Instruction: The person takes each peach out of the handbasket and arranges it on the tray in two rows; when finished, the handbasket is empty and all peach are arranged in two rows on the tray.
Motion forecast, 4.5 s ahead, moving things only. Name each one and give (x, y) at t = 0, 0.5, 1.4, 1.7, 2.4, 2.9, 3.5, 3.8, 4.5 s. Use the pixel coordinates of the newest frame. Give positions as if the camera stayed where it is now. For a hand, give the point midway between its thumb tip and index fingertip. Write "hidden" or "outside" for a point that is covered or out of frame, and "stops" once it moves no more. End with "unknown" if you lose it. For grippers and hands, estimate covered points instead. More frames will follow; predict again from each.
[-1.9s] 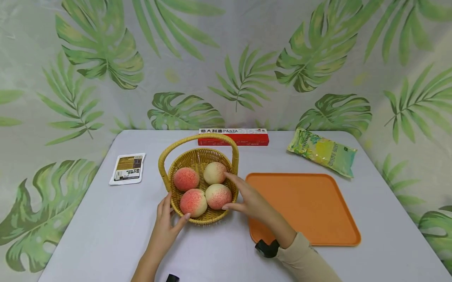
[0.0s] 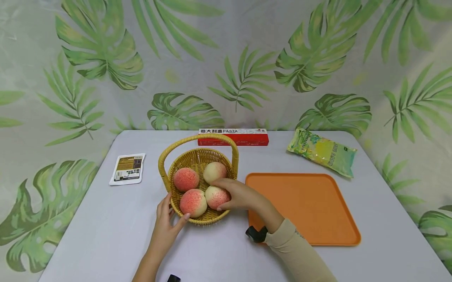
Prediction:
pale pink-speckled peach: (218, 197) (218, 196) (244, 184) (266, 183) stops
right hand: (217, 196) (217, 195) (247, 183) (267, 179) (267, 182) (268, 182) (269, 182) (273, 180) (237, 184)

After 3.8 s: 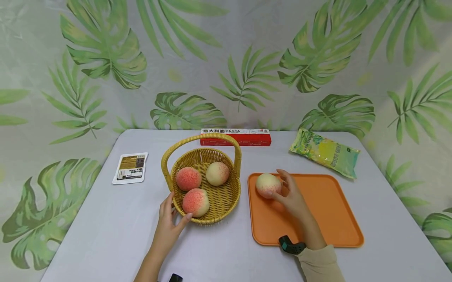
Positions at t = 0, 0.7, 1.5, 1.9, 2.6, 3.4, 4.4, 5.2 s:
red and cream peach: (196, 202) (196, 202) (196, 202) (196, 202) (196, 202) (196, 202) (195, 203) (199, 192)
right hand: (275, 180) (240, 184) (211, 194) (209, 195) (206, 197) (201, 199) (198, 202) (203, 192)

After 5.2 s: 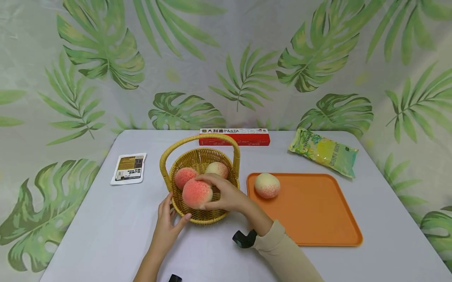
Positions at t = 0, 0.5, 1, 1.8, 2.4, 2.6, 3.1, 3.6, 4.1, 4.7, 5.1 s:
red and cream peach: (198, 193) (258, 183) (302, 184) (303, 186) (300, 184) stops
right hand: (201, 192) (262, 182) (304, 182) (306, 184) (305, 184) (305, 183) (308, 183) (302, 174) (235, 181) (219, 179) (217, 176)

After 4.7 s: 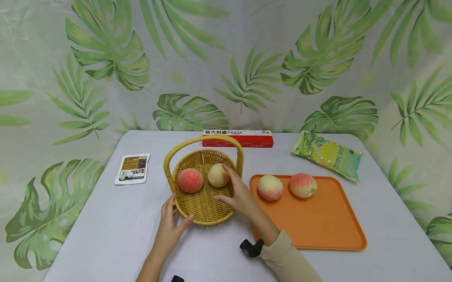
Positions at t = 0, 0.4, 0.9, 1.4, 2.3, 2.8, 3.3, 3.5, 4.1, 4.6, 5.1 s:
pale pink-speckled peach: (219, 175) (219, 175) (219, 175) (217, 174) (215, 177) (214, 176) (219, 180) (239, 187) (281, 218) (277, 221) (276, 220)
right hand: (222, 180) (221, 177) (218, 174) (216, 172) (214, 175) (212, 175) (221, 181) (241, 188) (282, 217) (277, 220) (278, 218)

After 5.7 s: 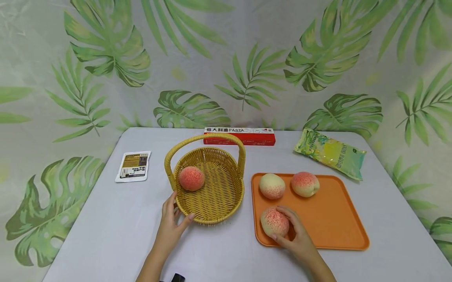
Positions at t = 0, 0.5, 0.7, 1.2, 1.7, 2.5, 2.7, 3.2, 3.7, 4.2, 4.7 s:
right hand: (277, 220) (284, 214) (280, 205) (230, 186) (206, 179) unknown

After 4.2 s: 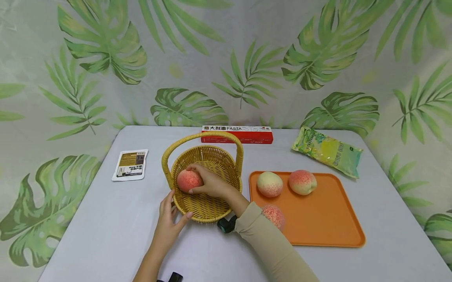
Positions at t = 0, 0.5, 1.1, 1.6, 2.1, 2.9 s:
mostly red peach: (189, 181) (191, 183) (207, 176) (281, 192) (309, 212) (310, 217)
right hand: (191, 179) (192, 180) (213, 175) (286, 190) (313, 208) (313, 211)

